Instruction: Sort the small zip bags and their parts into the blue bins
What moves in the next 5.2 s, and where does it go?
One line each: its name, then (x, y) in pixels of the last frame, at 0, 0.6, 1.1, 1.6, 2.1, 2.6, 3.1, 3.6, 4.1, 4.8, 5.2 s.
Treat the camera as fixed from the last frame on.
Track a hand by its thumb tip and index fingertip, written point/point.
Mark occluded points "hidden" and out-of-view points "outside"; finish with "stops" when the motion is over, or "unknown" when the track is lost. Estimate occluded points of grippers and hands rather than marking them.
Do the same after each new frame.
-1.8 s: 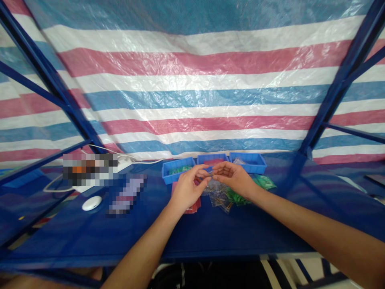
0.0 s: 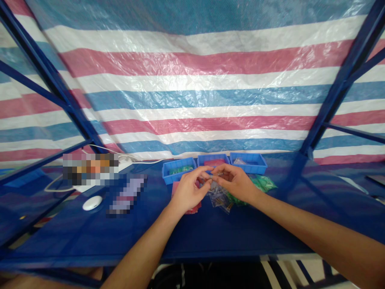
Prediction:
small clear zip bag with parts: (213, 180) (215, 180) (213, 179) (214, 178) (211, 182) (211, 182) (209, 181) (210, 181) (208, 181) (240, 161) hidden
left hand: (212, 181)/(215, 170) (212, 181)/(216, 167) (210, 177)/(211, 170) (213, 180)/(214, 173) (211, 176)/(212, 174) (207, 178)/(211, 176) (202, 176)/(210, 172) (209, 177)/(211, 175) (206, 173)/(206, 169) (206, 182)/(209, 178) (210, 188)/(211, 174)
right hand: (214, 179)/(213, 174) (216, 181)/(218, 173) (214, 178)/(217, 173) (217, 170)/(212, 164) (213, 179)/(213, 173) (215, 178)/(213, 176) (217, 174)/(213, 174) (215, 175)/(212, 172) (214, 177)/(208, 175) (238, 157)/(241, 162) (229, 165)/(227, 164)

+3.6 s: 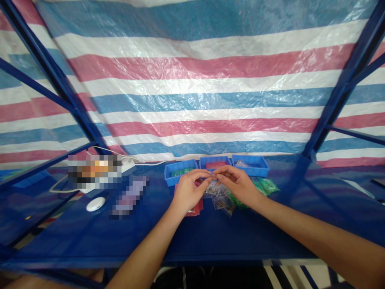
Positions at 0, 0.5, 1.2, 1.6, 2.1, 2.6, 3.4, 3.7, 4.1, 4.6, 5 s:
small clear zip bag with parts: (213, 183) (211, 184) (242, 164) hidden hidden hidden hidden hidden hidden hidden hidden
left hand: (211, 179)/(214, 177) (209, 175)/(208, 171) (209, 184)/(211, 180) (213, 191)/(214, 177) (213, 192)/(217, 187) (211, 194)/(215, 189) (212, 181)/(213, 173) (212, 184)/(214, 173) (208, 185)/(211, 173) (214, 184)/(213, 174) (213, 181)/(210, 170)
right hand: (218, 177)/(214, 174) (217, 180)/(211, 177) (240, 159)/(243, 164) (231, 167)/(230, 167) (220, 192)/(213, 185) (220, 190)/(215, 190) (218, 181)/(215, 179) (216, 183)/(215, 179) (213, 188)/(212, 178) (216, 181)/(217, 179) (215, 182)/(216, 178)

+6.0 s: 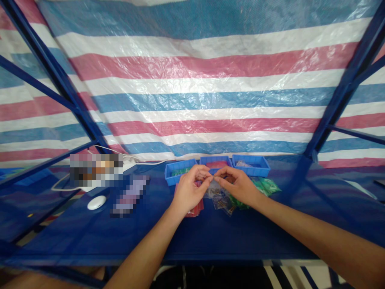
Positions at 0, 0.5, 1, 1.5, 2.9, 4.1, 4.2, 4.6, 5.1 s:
left hand: (212, 179)/(210, 172) (213, 182)/(210, 173) (213, 186)/(211, 176) (217, 187)/(217, 175) (212, 178)/(213, 177) (207, 179)/(214, 178) (207, 178)/(215, 178) (214, 180)/(215, 176) (213, 180)/(214, 179)
right hand: (216, 179)/(214, 178) (215, 182)/(215, 179) (215, 185)/(215, 181) (218, 188)/(221, 183) (219, 175)/(219, 170) (221, 178)/(218, 181) (222, 178)/(218, 181) (221, 179)/(214, 179) (219, 179)/(213, 179)

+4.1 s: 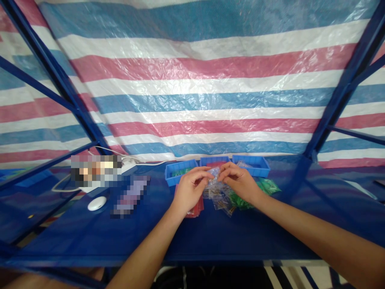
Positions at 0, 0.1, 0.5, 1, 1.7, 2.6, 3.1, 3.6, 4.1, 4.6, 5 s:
small clear zip bag with parts: (215, 175) (214, 176) (215, 180) (215, 183) (213, 181) (215, 179) (242, 161) hidden hidden hidden hidden
red zip bag with metal parts: hidden hidden hidden hidden hidden hidden hidden hidden (186, 205) (180, 203) (179, 197)
left hand: (208, 179)/(214, 178) (207, 179)/(215, 178) (214, 180)/(216, 176) (213, 181)/(215, 179) (212, 178)/(213, 178) (213, 180)/(214, 175) (207, 181)/(211, 181) (207, 182)/(210, 182) (196, 186)/(196, 183) (189, 191)/(198, 181) (185, 183)/(193, 174)
right hand: (222, 178)/(219, 181) (222, 179)/(218, 181) (221, 179)/(214, 179) (219, 179)/(214, 179) (219, 179)/(215, 179) (218, 178)/(221, 173) (241, 157)/(241, 160) (236, 161)/(237, 164) (222, 179)/(220, 180) stops

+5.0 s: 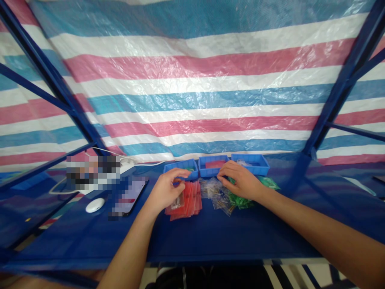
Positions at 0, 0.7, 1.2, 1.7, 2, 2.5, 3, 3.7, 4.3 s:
red zip bag with metal parts: (177, 198) (219, 190) (217, 185) (216, 179) stops
left hand: (183, 183)/(191, 174) (222, 173)/(227, 172) (213, 174)/(213, 164) (210, 173)/(208, 162) (210, 172)/(207, 161) (211, 173)/(213, 170) (210, 171)/(213, 168) (209, 172)/(208, 163) (215, 179)/(214, 169)
right hand: (221, 180)/(217, 180) (221, 178)/(217, 174) (219, 176)/(218, 175) (225, 168)/(221, 159) (219, 173)/(219, 168) (219, 174)/(218, 173) (219, 172)/(219, 172) (219, 174)/(219, 173) (222, 169)/(222, 169)

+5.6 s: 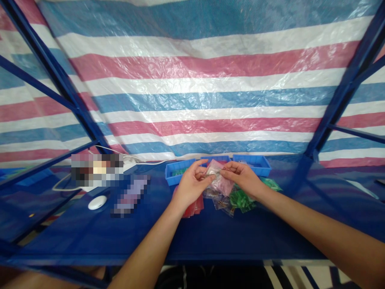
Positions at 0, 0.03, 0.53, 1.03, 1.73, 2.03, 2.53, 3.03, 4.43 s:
red zip bag with metal parts: (218, 177) (218, 177) (218, 175) (217, 172) (221, 160) (218, 161) (216, 165) stops
left hand: (217, 177)/(210, 162) (217, 177)/(210, 161) (218, 177)/(212, 169) (213, 176)/(218, 174) (206, 170)/(208, 163) (208, 172)/(211, 165) (210, 172)/(212, 169) (210, 175)/(213, 175) (213, 179)/(217, 177)
right hand: (222, 173)/(222, 172) (222, 173)/(222, 172) (222, 173)/(221, 171) (222, 177)/(217, 171) (234, 161)/(229, 158) (230, 161)/(223, 159) (223, 173)/(219, 167) (222, 191)/(215, 180) (220, 179)/(215, 174)

